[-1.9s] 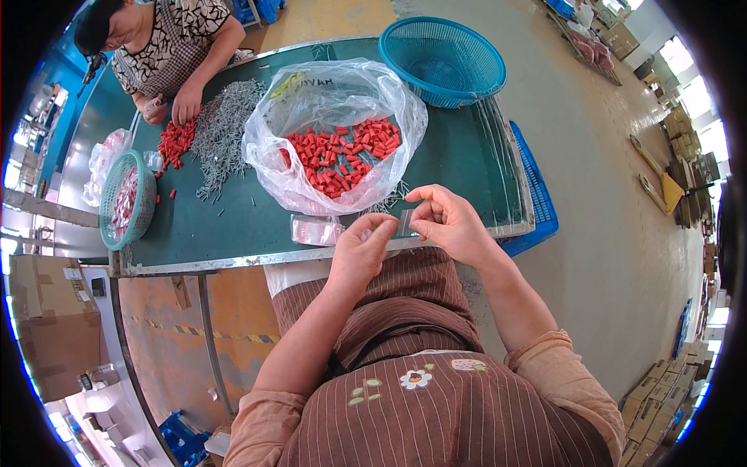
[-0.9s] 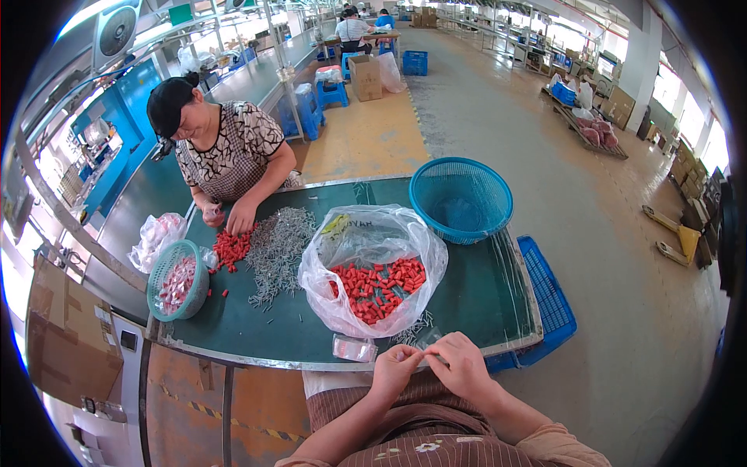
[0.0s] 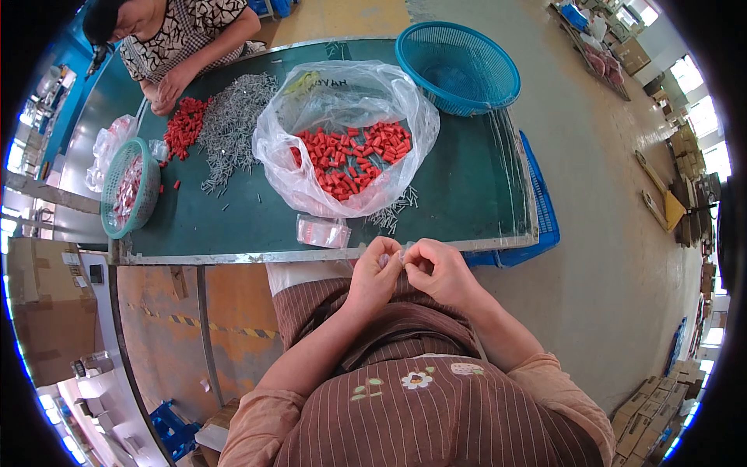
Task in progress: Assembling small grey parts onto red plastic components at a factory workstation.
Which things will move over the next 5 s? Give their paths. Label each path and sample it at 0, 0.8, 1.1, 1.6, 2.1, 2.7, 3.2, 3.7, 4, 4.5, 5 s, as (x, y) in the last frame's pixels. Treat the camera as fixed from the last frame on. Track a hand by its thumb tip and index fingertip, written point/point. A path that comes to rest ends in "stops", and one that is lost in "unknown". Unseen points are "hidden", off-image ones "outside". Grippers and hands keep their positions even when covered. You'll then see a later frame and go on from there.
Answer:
small clear zip bag: (404, 251) (397, 250) (400, 251) (405, 250) (399, 246) (407, 224) (412, 226) (419, 227) (417, 231) (413, 226) (392, 247)
bunch of small clear zip bags: (383, 259) hidden hidden (371, 253) (368, 248) (397, 222) (395, 217) (397, 216) (403, 217) (383, 217) (362, 247)
pinch of grey screws: hidden (409, 202) (416, 203) (419, 208) (413, 205) (404, 214) (409, 207) (419, 222) (417, 225) (414, 228) hidden
left hand: (401, 255)/(399, 258) (385, 254)/(382, 256) (386, 256)/(382, 256) (389, 254)/(385, 256) (386, 251)/(380, 252) (412, 232)/(402, 234) (415, 226)/(411, 231) (411, 223)/(404, 227) (414, 223)/(406, 228) (404, 224)/(399, 233) (380, 245)/(379, 250)
right hand: (412, 269)/(413, 263) (419, 202)/(422, 200) (426, 203)/(429, 202) (428, 209)/(430, 208) (426, 207)/(426, 205) (416, 228)/(415, 224) (420, 231)/(422, 223) (436, 228)/(435, 225) (434, 230)/(434, 231) (427, 232)/(421, 223) (363, 187)/(366, 179)

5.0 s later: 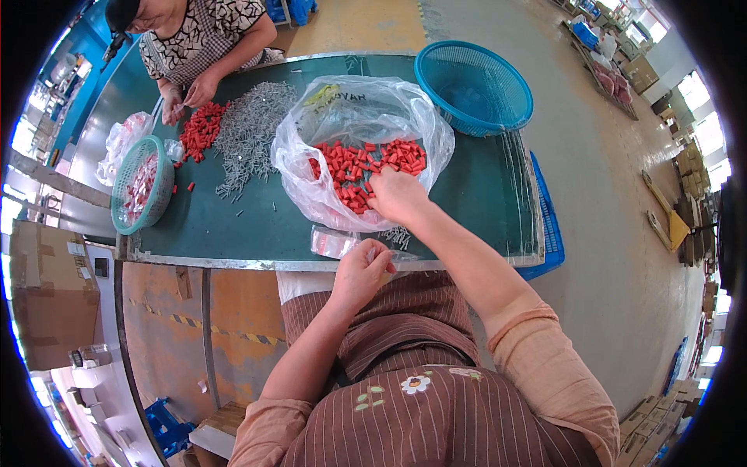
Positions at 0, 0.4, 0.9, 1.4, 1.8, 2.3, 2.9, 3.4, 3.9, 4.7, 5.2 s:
small clear zip bag: (402, 257) (386, 254) (388, 249) (383, 244) (387, 241) (387, 239) (387, 243) (387, 246) (394, 247) (398, 267) (405, 271)
bunch of small clear zip bags: (371, 256) (357, 256) (359, 251) (354, 247) (369, 242) (361, 243) (363, 243) (364, 244) (369, 244) (372, 250) (382, 258)
red plastic caps: hidden hidden hidden (388, 192) (387, 238) hidden hidden hidden hidden hidden (404, 272)
left hand: (390, 254)/(388, 259) (376, 253)/(375, 260) (377, 249)/(377, 254) (375, 246)/(373, 251) (386, 241)/(382, 246) (382, 245)/(379, 248) unknown
right hand: (375, 197)/(379, 190) (384, 199)/(385, 195) (384, 198)/(381, 192) (395, 197)/(393, 195) (396, 244)/(402, 242) (400, 229)/(397, 228) (392, 200)/(391, 197) (397, 243)/(397, 239) (408, 249)/(407, 247) (412, 272)/(409, 264) (415, 265)/(417, 258)

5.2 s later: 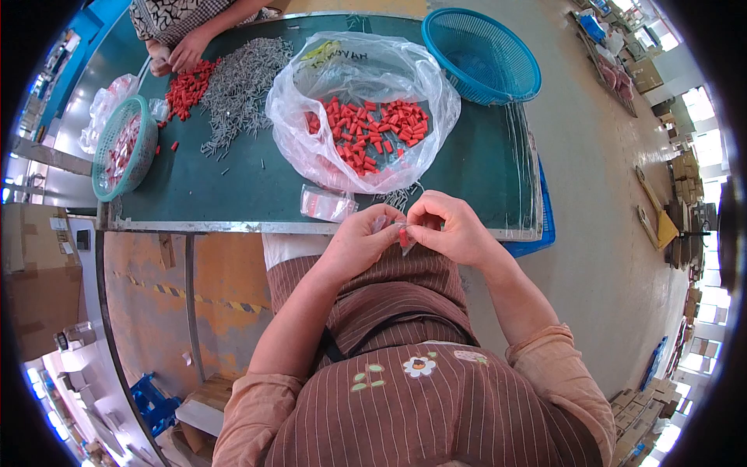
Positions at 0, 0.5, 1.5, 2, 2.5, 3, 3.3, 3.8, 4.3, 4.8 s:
small clear zip bag: (405, 238) (407, 237) (405, 251) (413, 257) (411, 233) (420, 226) (394, 238) (397, 227) (457, 240) hidden
bunch of small clear zip bags: (381, 223) (382, 225) (386, 231) (389, 232) (379, 230) (389, 226) (362, 229) (359, 222) (390, 234) (402, 248)
red plastic caps: (404, 238) (406, 240) (405, 254) (408, 266) (409, 237) hidden hidden hidden (458, 244) hidden
left hand: (401, 225)/(406, 219) (405, 227)/(404, 228) (405, 235)/(403, 243) (410, 238)/(407, 248) (401, 228)/(398, 232) (408, 225)/(406, 226) (387, 225)/(385, 228) (382, 221)/(380, 224) (411, 232)/(411, 236) (410, 226)/(418, 210)
right hand: (416, 232)/(418, 225) (423, 235)/(424, 228) (427, 251)/(421, 244) (444, 253)/(449, 244) (425, 229)/(425, 225) (428, 224)/(431, 220) (406, 231)/(411, 225) (415, 230)/(418, 226) (475, 233)/(477, 232) (480, 238)/(484, 226)

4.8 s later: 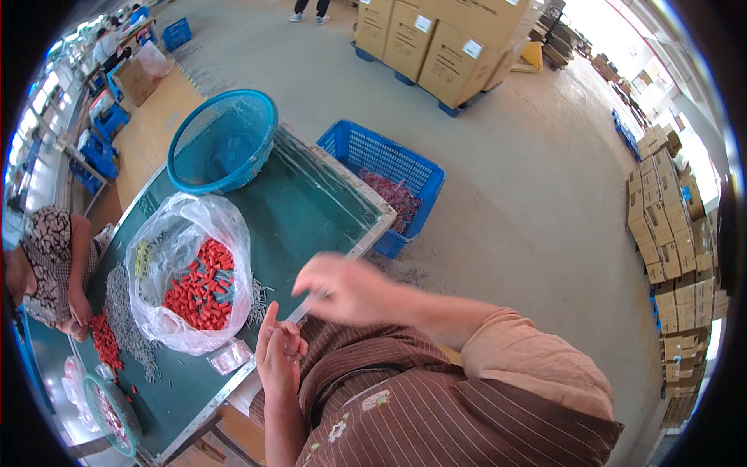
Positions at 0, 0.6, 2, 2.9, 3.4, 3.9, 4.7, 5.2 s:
small clear zip bag: hidden hidden hidden (282, 327) (285, 332) (287, 321) (280, 322) (302, 331)
bunch of small clear zip bags: (288, 344) (270, 335) (272, 335) (270, 339) hidden hidden (272, 343) (290, 346)
left hand: (274, 329)/(275, 307) (273, 332)/(273, 317) (274, 326)/(277, 324) (271, 325)/(274, 328) (269, 326)/(279, 342) (267, 329)/(268, 331) (287, 328)/(288, 329) (305, 333)/(305, 338)
right hand: (312, 297)/(308, 284) (282, 332)/(282, 330) (285, 324)/(287, 323) (281, 319)/(282, 318) (279, 315)/(281, 316) (286, 311)/(275, 299) (287, 321)/(283, 314) (302, 330)/(301, 324)

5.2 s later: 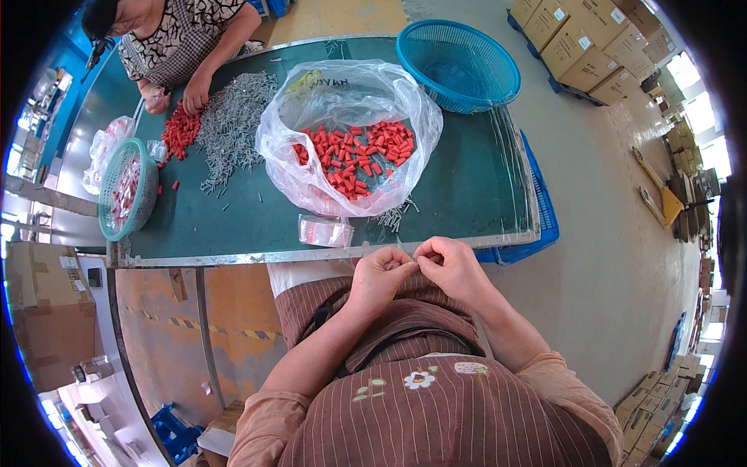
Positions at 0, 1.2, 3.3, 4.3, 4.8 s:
small clear zip bag: (416, 262) hidden (414, 234) (410, 232) (397, 229)
bunch of small clear zip bags: (391, 265) hidden (389, 226) (385, 231) hidden
pinch of grey screws: hidden hidden (414, 228) (427, 201) (419, 212)
left hand: (415, 265)/(410, 269) (363, 263)/(363, 266) (407, 229)/(402, 231) (395, 229)/(392, 231) (385, 231)/(380, 234)
right hand: (421, 261)/(420, 256) (392, 235)/(392, 233) (420, 231)/(420, 224) (432, 208)/(433, 204) (426, 219)/(431, 217)

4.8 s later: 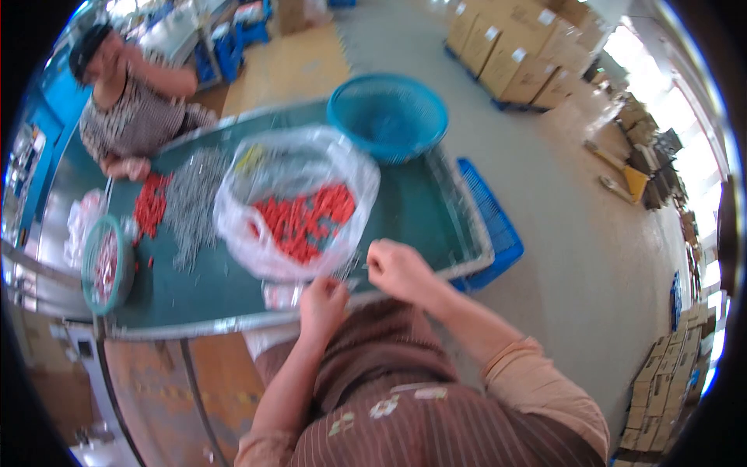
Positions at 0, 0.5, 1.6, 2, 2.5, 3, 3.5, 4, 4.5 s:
small clear zip bag: (351, 284) (362, 287) hidden hidden hidden (352, 289) (356, 290) (368, 294) (371, 299)
bunch of small clear zip bags: hidden hidden hidden hidden hidden hidden (334, 288) (348, 295) (347, 299)
pinch of grey screws: (366, 265) (356, 283) hidden hidden hidden hidden hidden hidden hidden
red plastic caps: hidden hidden hidden (331, 262) (342, 286) (352, 282) hidden hidden hidden
left hand: (340, 287)/(337, 290) (353, 287)/(349, 290) (338, 290)/(335, 294) (335, 287)/(332, 289) (339, 287)/(338, 292) (346, 282)/(344, 286) (354, 283)/(351, 287) (366, 292)/(366, 288) (368, 295)/(367, 295)
right hand: (374, 270)/(378, 267) (366, 278)/(368, 276) (314, 239)/(315, 238) (332, 271)/(334, 268) (345, 292)/(349, 287) (361, 283)/(363, 278) (368, 290)/(364, 286) stops

